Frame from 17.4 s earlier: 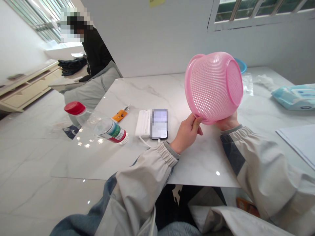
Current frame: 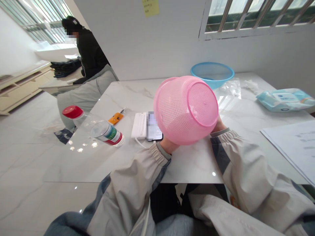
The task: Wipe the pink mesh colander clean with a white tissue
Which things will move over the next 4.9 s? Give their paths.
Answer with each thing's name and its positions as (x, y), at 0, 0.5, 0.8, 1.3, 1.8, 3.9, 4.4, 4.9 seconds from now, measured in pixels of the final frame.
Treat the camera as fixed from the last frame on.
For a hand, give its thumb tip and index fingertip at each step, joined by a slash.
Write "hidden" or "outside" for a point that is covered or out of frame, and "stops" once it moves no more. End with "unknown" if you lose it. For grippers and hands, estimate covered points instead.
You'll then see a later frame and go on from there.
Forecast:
pink mesh colander: hidden (189, 94) (186, 94) (193, 92) (190, 95) (194, 89) (187, 92) (189, 91)
white tissue: hidden (209, 114) (207, 115) (211, 117) (207, 121) (206, 126) (205, 119) (191, 123)

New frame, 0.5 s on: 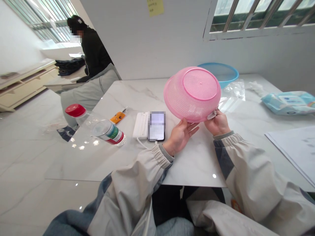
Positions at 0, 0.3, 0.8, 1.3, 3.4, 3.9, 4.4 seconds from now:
pink mesh colander: (192, 94) (188, 95) (196, 92) (193, 96) (198, 90) (190, 92) (192, 92)
white tissue: (212, 115) (209, 116) (214, 118) (209, 122) (209, 128) (208, 121) (193, 125)
left hand: (189, 116)/(196, 118) (196, 121)/(199, 121) (196, 121)/(198, 121) (197, 121)/(198, 123) (213, 140)/(213, 130) (200, 123)/(199, 125) (183, 113)/(188, 114)
right hand: (212, 104)/(213, 103) (209, 105)/(208, 103) (220, 105)/(222, 113) (210, 106)/(211, 108) unknown

